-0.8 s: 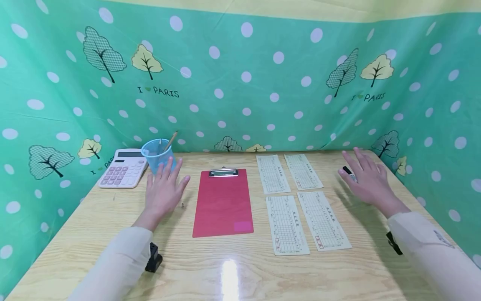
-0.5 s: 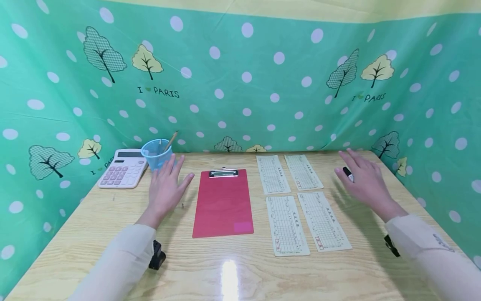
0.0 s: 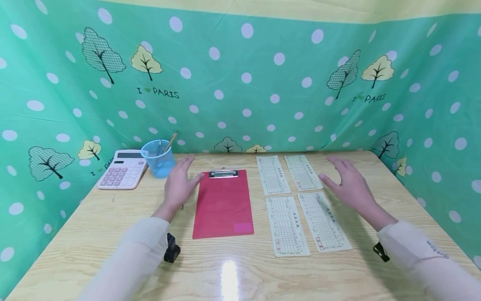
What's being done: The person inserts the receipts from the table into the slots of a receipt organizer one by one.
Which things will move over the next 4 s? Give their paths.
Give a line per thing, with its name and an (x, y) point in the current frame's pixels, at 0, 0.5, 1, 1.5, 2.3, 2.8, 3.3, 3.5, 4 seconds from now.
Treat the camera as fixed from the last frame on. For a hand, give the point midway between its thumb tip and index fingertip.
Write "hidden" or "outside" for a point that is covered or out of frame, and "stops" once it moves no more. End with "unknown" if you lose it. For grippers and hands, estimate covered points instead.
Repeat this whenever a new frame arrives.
red clipboard with metal clip: (223, 202) (223, 202) (223, 202) (225, 202) (225, 206) (227, 210) stops
left hand: (193, 166) (204, 172) (212, 174) (216, 177) (217, 180) stops
right hand: (323, 166) (307, 179) (296, 193) (293, 202) (290, 211) stops

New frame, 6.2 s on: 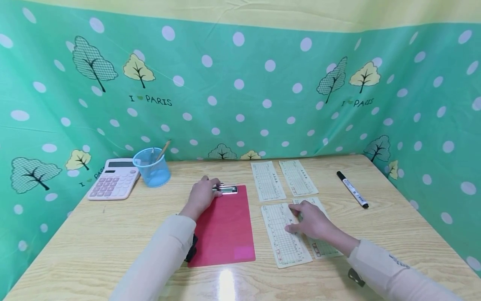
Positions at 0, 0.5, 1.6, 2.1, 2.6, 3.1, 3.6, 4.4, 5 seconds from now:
right hand: (286, 219) (286, 219) (286, 219) (286, 220) (284, 224) (285, 227) (282, 226) (280, 223) (285, 229)

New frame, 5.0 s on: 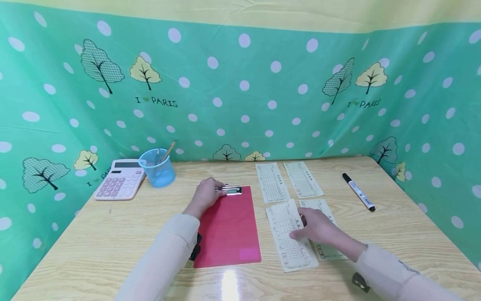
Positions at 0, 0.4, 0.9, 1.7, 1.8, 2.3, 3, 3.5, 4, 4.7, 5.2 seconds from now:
printed paper receipt: (291, 236) (294, 230) (273, 223) (238, 227) (237, 227) (235, 224) (234, 223) (233, 221) (232, 222) (229, 217) (228, 210)
right hand: (290, 231) (296, 223) (272, 215) (234, 220) (232, 220) (227, 217) (243, 210) (241, 207) (241, 209) (240, 208) (238, 203)

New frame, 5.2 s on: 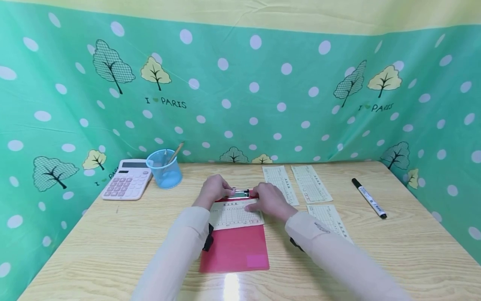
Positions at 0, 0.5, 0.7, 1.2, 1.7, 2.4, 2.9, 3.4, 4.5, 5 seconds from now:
printed paper receipt: (234, 213) (233, 210) (234, 211) (235, 212) (235, 211) (235, 209) (234, 209) (235, 211) (236, 205) (235, 203)

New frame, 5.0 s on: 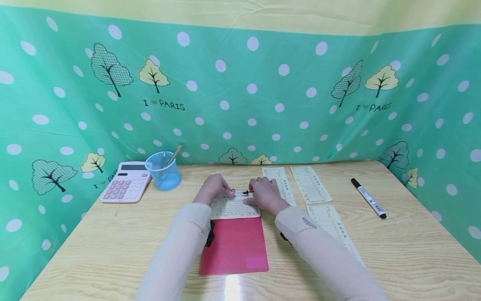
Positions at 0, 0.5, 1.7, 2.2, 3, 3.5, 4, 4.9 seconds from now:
printed paper receipt: (333, 230) (333, 230) (333, 230) (333, 230) (333, 230) (333, 230) (346, 236) (341, 237)
right hand: (245, 199) (245, 199) (247, 197) (262, 198) (318, 203) (337, 217) (334, 223) (339, 233)

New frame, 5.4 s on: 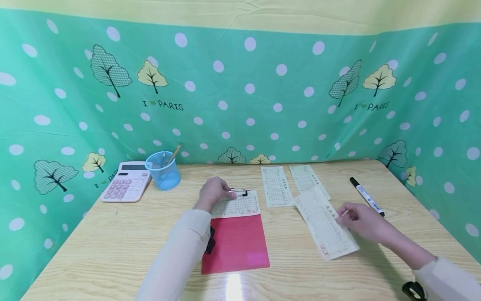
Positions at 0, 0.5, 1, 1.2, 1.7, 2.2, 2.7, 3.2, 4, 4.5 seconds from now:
printed paper receipt: (325, 222) (296, 214) (256, 219) (246, 220) (235, 218) (232, 217) (232, 216) (232, 217) (229, 215) (229, 212)
right hand: (337, 222) (307, 204) (264, 206) (252, 208) (237, 208) (232, 206) (239, 203) (245, 209) (244, 207) (243, 206)

